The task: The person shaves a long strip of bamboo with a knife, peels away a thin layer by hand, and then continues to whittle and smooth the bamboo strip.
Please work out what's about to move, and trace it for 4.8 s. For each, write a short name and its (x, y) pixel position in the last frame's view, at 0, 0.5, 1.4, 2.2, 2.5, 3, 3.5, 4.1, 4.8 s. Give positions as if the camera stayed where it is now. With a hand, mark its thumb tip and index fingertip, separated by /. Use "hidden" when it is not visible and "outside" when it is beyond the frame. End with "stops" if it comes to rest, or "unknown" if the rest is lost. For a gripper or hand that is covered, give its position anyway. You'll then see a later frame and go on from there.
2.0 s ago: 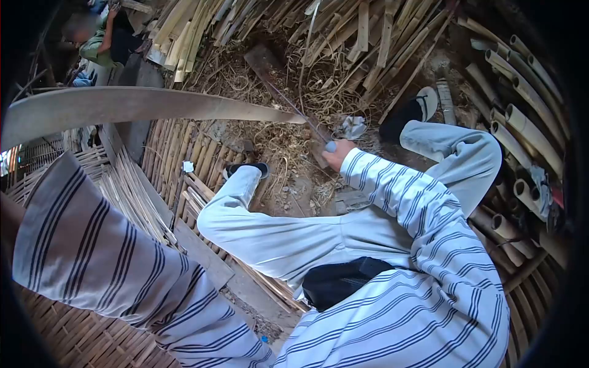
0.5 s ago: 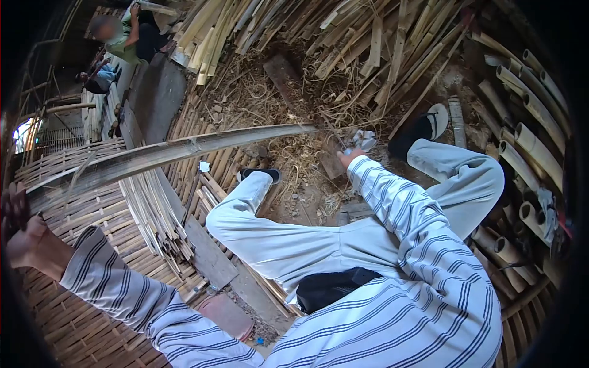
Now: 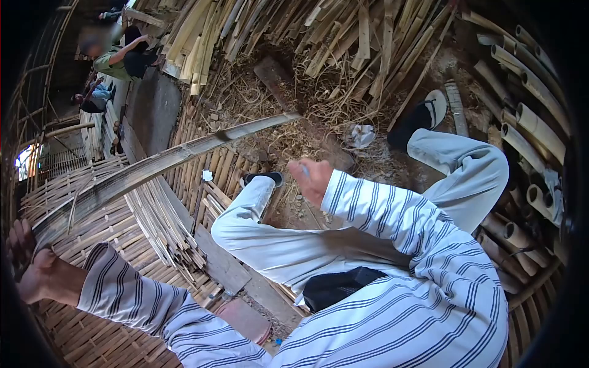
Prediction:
long knife with a grey handle: (298, 166) (286, 150) (305, 130) (235, 129) (234, 130) (281, 117) (286, 119) (272, 121) (255, 122)
right hand: (294, 163)/(304, 173) (295, 156)/(308, 169) (316, 150)/(326, 161) (265, 153)/(280, 166) (257, 158)/(273, 162) (297, 141)/(308, 156) (299, 143)/(308, 158) (289, 145)/(299, 157) (279, 144)/(290, 155)

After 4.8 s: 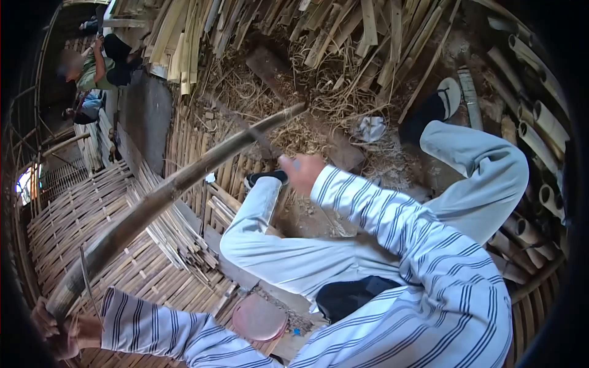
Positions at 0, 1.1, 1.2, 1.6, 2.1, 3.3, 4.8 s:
long bamboo strip: (172, 187) (173, 182) (174, 181) (173, 181) (172, 181) (153, 195) (173, 186)
long knife with a grey handle: (254, 134) (256, 130) (266, 133) (272, 124) (284, 126) (304, 123) (255, 147)
right hand: (285, 158)/(298, 167) (289, 155)/(303, 163) (299, 155)/(310, 162) (300, 150)/(315, 153) (307, 148)/(320, 156) (322, 145)/(333, 157) (298, 184)/(312, 193)

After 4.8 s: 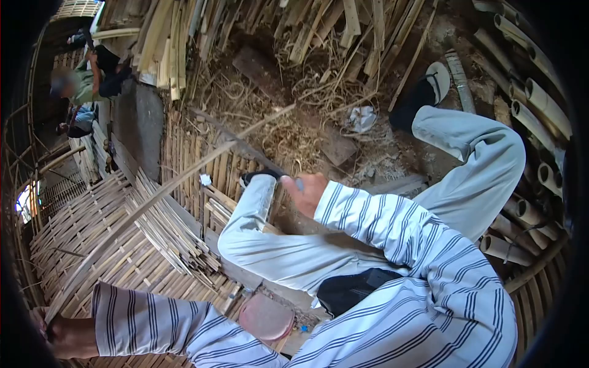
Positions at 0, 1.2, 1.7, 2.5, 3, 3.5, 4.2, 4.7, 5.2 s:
long knife with a grey handle: (242, 144) (269, 138) (286, 135) (282, 150) (312, 119) (288, 129) (320, 131) (313, 127) (321, 131)
right hand: (287, 178)/(303, 187) (300, 157)/(313, 167) (308, 153)/(322, 163) (308, 164)/(322, 172) (327, 149)/(339, 158) (313, 153)/(324, 160) (333, 142)/(348, 149) (326, 143)/(340, 149) (330, 141)/(345, 146)

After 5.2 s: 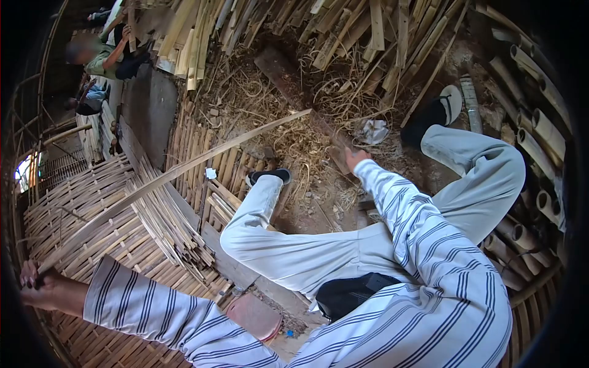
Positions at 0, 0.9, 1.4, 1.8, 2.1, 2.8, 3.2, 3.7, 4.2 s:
long bamboo strip: (170, 175) (98, 275) (83, 318) hidden (80, 141) (64, 194) (55, 172) (69, 159) (72, 172)
long knife with a grey handle: (335, 138) (327, 101) (329, 114) outside (50, 42) hidden hidden hidden (66, 17)
right hand: (343, 148)/(356, 155) (333, 163)/(349, 158) (338, 195)/(356, 185) (214, 226)/(240, 142) (127, 184)/(153, 137) (122, 171)/(155, 113) (126, 165)/(154, 102) (137, 149)/(163, 87) (137, 164)/(157, 95)

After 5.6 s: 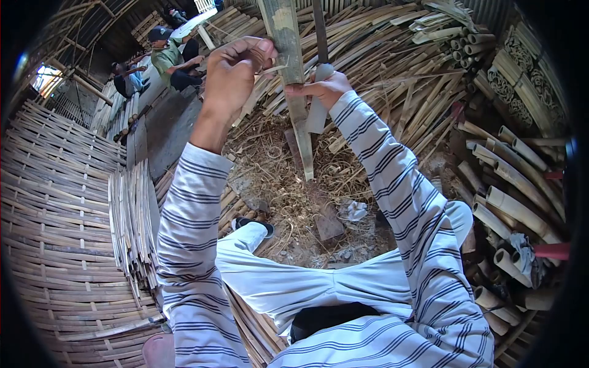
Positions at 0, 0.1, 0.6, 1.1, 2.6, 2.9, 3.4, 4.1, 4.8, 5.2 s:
long bamboo strip: (292, 70) (291, 71) (289, 71) (287, 70) (264, 50) (242, 91) (265, 102) (272, 122) (286, 123) (269, 139)
long knife with a grey handle: (321, 39) (319, 40) (315, 38) (314, 37) (330, 41) (332, 134) (293, 145) (292, 165) (308, 156) (279, 142)
left hand: (269, 45)/(273, 50) (264, 44)/(271, 49) (260, 52)/(269, 58) (260, 81)/(268, 84) outside (176, 2)/(182, 23) (193, 4)/(198, 36) (186, 25)/(193, 56) (201, 22)/(210, 55) (161, 45)/(175, 65)
right hand: (291, 92)/(304, 84) (289, 93)/(305, 85) (287, 92)/(304, 85) (287, 87)/(306, 82) (318, 96)/(328, 96) (350, 177)/(347, 199) (330, 193)/(332, 216) (322, 204)/(324, 222) (320, 192)/(321, 212) (299, 190)/(301, 207)

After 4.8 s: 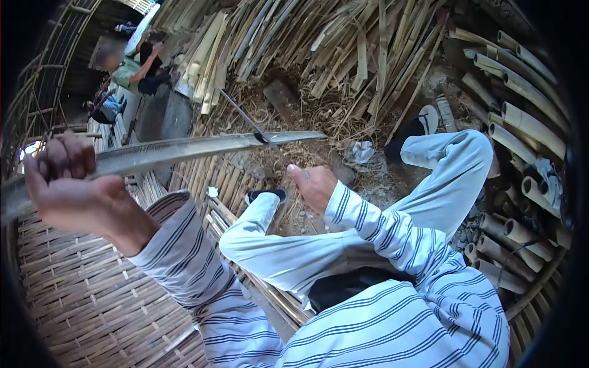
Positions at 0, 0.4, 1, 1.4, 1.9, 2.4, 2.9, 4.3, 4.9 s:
long bamboo strip: (170, 151) (181, 159) (180, 156) (204, 115) (219, 119) (218, 128) (218, 132) (234, 146) (237, 145)
long knife with a grey handle: (260, 134) (212, 141) (213, 138) (225, 109) (234, 112) (243, 121) (277, 120) (255, 124) (255, 129)
left hand: (33, 155)/(49, 181) (36, 180)/(53, 184) (58, 152)/(78, 183) (63, 84)/(83, 122) (70, 94)/(92, 119) (70, 109)/(91, 136) (71, 112)/(91, 142) (70, 151)/(97, 168) (74, 143)/(103, 180)
right hand: (285, 172)/(299, 190) (252, 186)/(266, 198) (249, 183)/(271, 198) (259, 157)/(282, 180) (279, 150)/(291, 179) (277, 158)/(294, 177) (297, 154)/(309, 179) (281, 169)/(295, 182) (291, 169)/(302, 185)

